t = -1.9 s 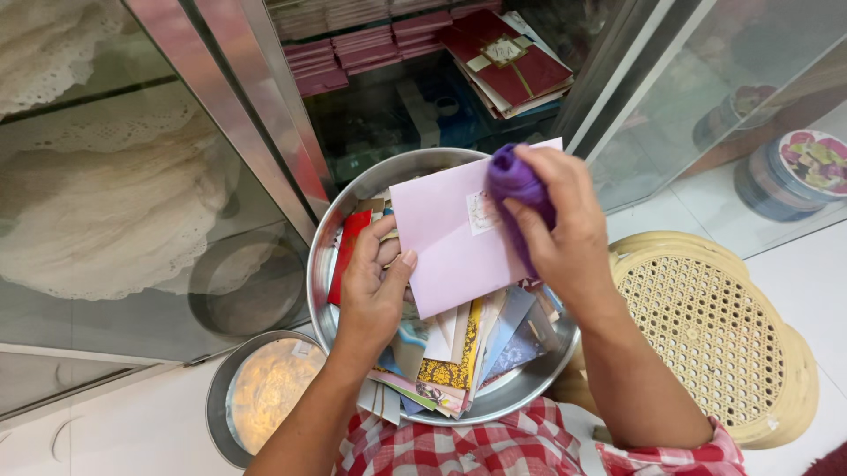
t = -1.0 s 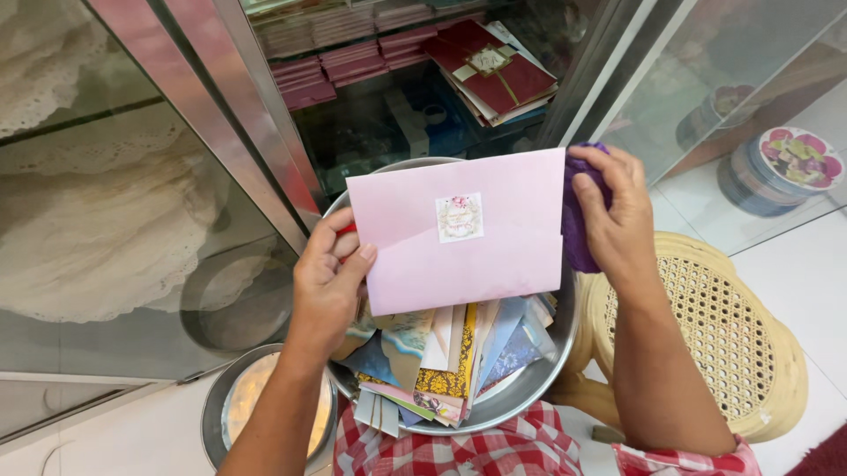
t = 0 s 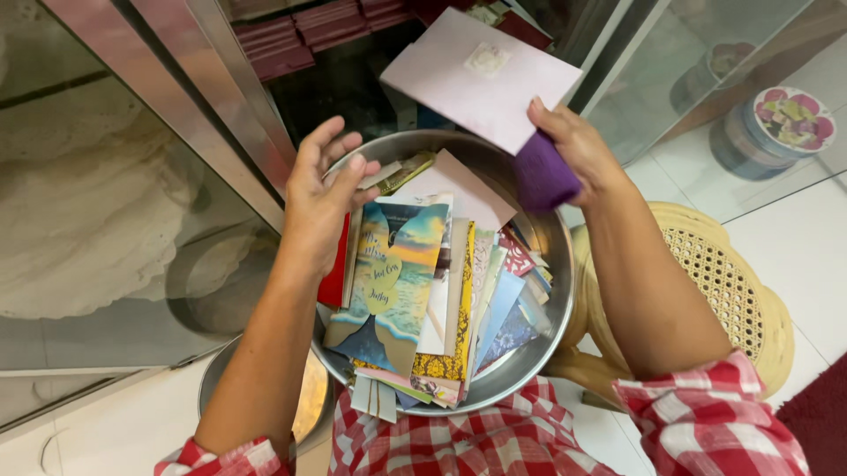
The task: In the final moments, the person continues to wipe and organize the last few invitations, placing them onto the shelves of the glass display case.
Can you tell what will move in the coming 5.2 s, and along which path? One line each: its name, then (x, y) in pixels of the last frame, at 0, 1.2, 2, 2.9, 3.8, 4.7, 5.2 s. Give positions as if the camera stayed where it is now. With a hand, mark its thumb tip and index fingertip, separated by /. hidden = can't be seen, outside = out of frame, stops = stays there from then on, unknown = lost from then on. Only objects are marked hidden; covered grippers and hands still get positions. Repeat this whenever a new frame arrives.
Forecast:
purple cloth: (544, 172) (517, 81) (532, 139) (506, 203) (448, 201) (448, 220) (464, 205)
pale pink envelope: (479, 78) (488, 3) (486, 33) stops
small red card: (336, 271) (336, 271) (334, 233) (315, 223) (420, 244) (441, 272) (428, 239)
left hand: (358, 159)/(335, 122) (357, 181)/(345, 143) (364, 260)/(333, 211) (297, 260)/(298, 229) (402, 249)/(407, 224) (442, 267)/(442, 233) (422, 254)/(419, 221)
right hand: (537, 113)/(524, 113) (516, 30)/(519, 48) (535, 101)/(533, 102) (507, 179)/(511, 129) (445, 199)/(446, 145) (447, 222)/(426, 176) (457, 204)/(435, 166)

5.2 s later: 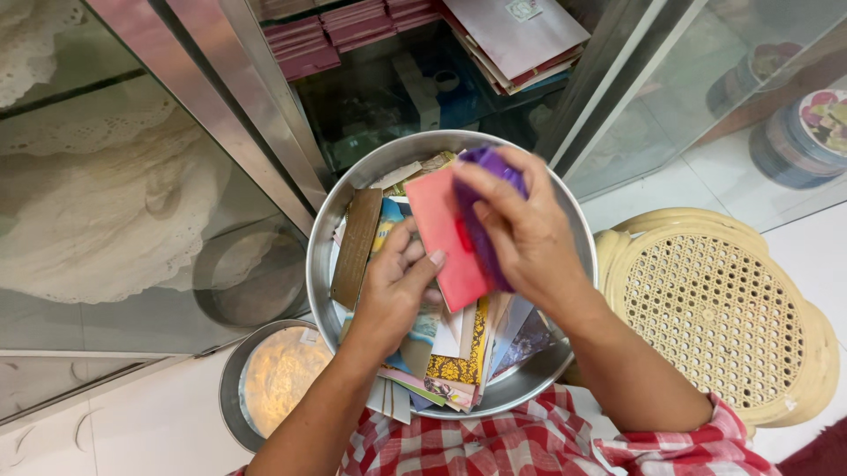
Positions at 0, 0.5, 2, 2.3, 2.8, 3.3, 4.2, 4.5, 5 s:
purple cloth: (484, 205) (481, 234) (553, 152) (547, 111) (545, 82) (536, 75) (550, 98) (554, 136) (508, 227)
small red card: (447, 238) (405, 183) (499, 58) (519, 29) (527, 12) (527, 5) (526, 30) stops
left hand: (441, 254)/(439, 220) (391, 230)/(376, 192) (441, 196)/(460, 154) (435, 193)/(449, 151) (423, 202)/(439, 158) (406, 216)/(415, 177) (395, 232)/(407, 193) (379, 234)/(383, 193) (400, 271)/(402, 231)
right hand: (478, 203)/(456, 164) (477, 230)/(450, 208) (550, 87)/(540, 90) (549, 49)/(544, 54) (556, 23)/(553, 29) (552, 29)/(549, 27) (569, 60)/(568, 52) (563, 106)/(572, 71) (510, 201)/(518, 146)

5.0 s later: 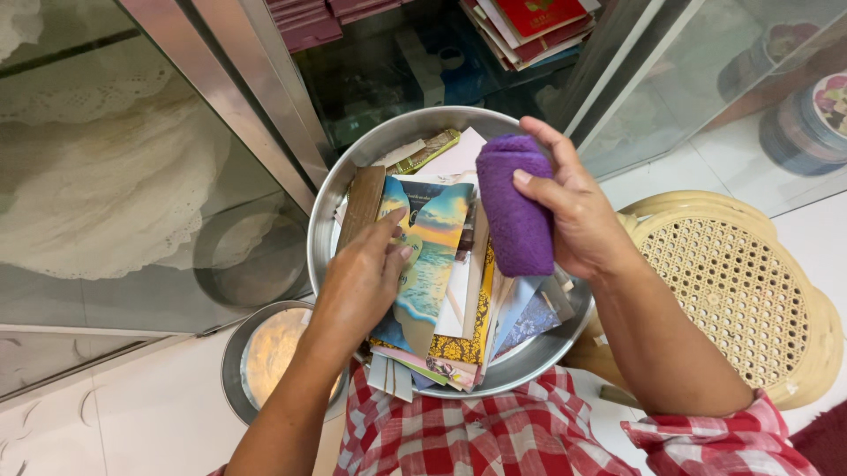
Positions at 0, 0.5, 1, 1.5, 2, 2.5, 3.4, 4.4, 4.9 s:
purple cloth: (515, 205) (475, 250) (479, 249) (489, 238) (439, 230) (479, 145) (459, 185) (431, 282) (521, 155)
beach-print invitation: (421, 264) (415, 262) (410, 255) (420, 247) (452, 263) (463, 261) (469, 242) (445, 196) (451, 203)
left hand: (404, 250)/(406, 209) (396, 259)/(377, 218) (389, 252)/(365, 206) (394, 267)/(360, 189) (407, 243)/(418, 201) (414, 244)/(423, 194) (417, 237)/(417, 186) (383, 217)/(377, 168) (384, 226)/(383, 174)
right hand: (518, 177)/(527, 121) (469, 231)/(472, 172) (474, 231)/(475, 176) (481, 226)/(495, 163) (431, 261)/(430, 206) (479, 173)/(475, 120) (458, 223)/(448, 167) (438, 305)/(406, 284) (530, 181)/(517, 135)

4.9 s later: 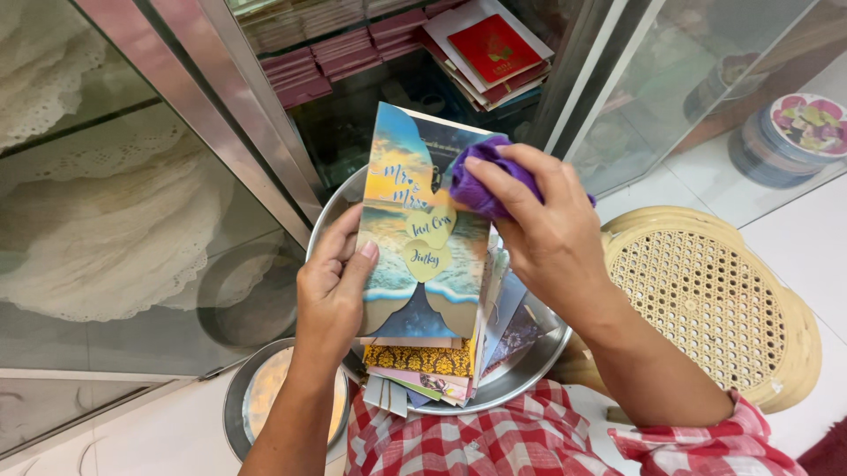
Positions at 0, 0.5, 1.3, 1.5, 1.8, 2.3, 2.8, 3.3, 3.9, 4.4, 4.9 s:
purple cloth: (484, 178) (444, 253) (495, 238) (536, 188) (583, 137) (553, 125) (525, 114) (545, 114) (507, 186) (464, 243) (468, 247)
beach-print invitation: (427, 222) (382, 197) (390, 182) (428, 149) (470, 90) (485, 45) (497, 40) (499, 56) stops
floral invitation with brown ribbon: (420, 277) (420, 277) (420, 277) (420, 277) (420, 277) (420, 277) (420, 277) (420, 277) (420, 277) (415, 270) (422, 256)
left hand: (372, 247)/(370, 204) (336, 233)/(317, 193) (346, 210)/(315, 174) (381, 165)/(368, 137) (446, 123)/(423, 82) (470, 72)/(445, 57) (469, 62)/(447, 59) (471, 88)/(467, 82) (402, 228)/(402, 211) (385, 278)/(374, 247) (391, 276)/(373, 241)
right hand: (497, 200)/(478, 162) (455, 277)/(425, 244) (485, 244)/(481, 182) (521, 183)/(530, 120) (577, 113)/(588, 84) (540, 105)/(549, 80) (512, 91)/(520, 73) (535, 96)/(544, 67) (500, 174)/(502, 134) (456, 231)/(460, 191) (464, 237)/(473, 198)

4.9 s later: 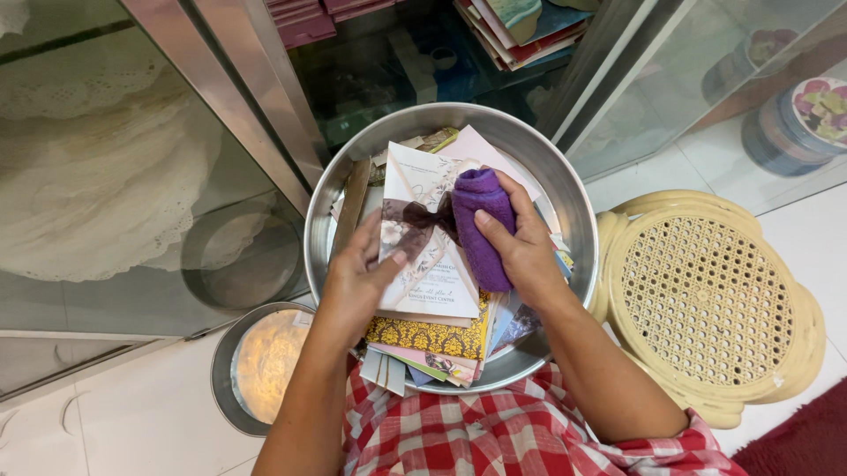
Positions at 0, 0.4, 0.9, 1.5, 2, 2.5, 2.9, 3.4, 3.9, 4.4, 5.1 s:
purple cloth: (482, 227) (449, 235) (497, 201) (468, 234) (455, 246) (478, 279) (597, 191) (513, 212) (532, 180) (548, 170) (582, 118)
floral invitation with brown ribbon: (426, 231) (438, 221) (438, 217) (436, 193) (436, 195) (404, 196) (451, 220) (474, 245) (483, 267) (463, 232) (468, 35)
left hand: (395, 255)/(376, 214) (396, 262)/(394, 216) (387, 259)/(386, 210) (392, 251)/(385, 199) (389, 257)/(382, 207) (356, 250)/(342, 204) (377, 265)/(379, 217) (410, 275)/(416, 229) (428, 284)/(435, 240) (402, 255)/(398, 209) (441, 70)/(426, 32)
right hand: (479, 217)/(490, 173) (445, 252)/(436, 206) (492, 211)/(493, 163) (469, 261)/(448, 220) (463, 271)/(436, 228) (494, 305)/(453, 275) (579, 196)/(600, 142) (519, 235)/(499, 201) (539, 201)/(519, 164) (545, 191)/(537, 147) (573, 103)/(588, 58)

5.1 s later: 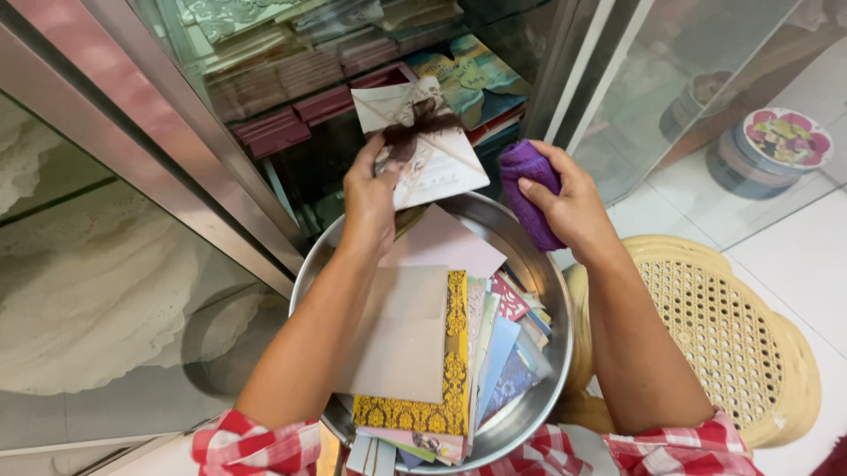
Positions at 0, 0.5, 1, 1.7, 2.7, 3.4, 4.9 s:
purple cloth: (531, 193) (515, 177) (508, 156) (530, 159) (488, 185) (460, 321) (378, 295)
floral invitation with brown ribbon: (418, 139) (452, 76) (465, 76) (456, 97) stops
beige envelope: (397, 333) (397, 333) (397, 333) (397, 333) (397, 333) (397, 333) (373, 346)
left hand: (403, 165)/(386, 135) (454, 111)/(422, 74) (478, 103)/(437, 87) (452, 149)/(447, 122) (325, 356)/(318, 323) (366, 364)/(356, 326) (374, 354)/(358, 323)
right hand: (520, 182)/(527, 143) (490, 168)/(495, 138) (492, 141)/(502, 109) (517, 146)/(522, 105) (471, 180)/(513, 73) (451, 315)/(466, 244) (387, 320)/(363, 273)

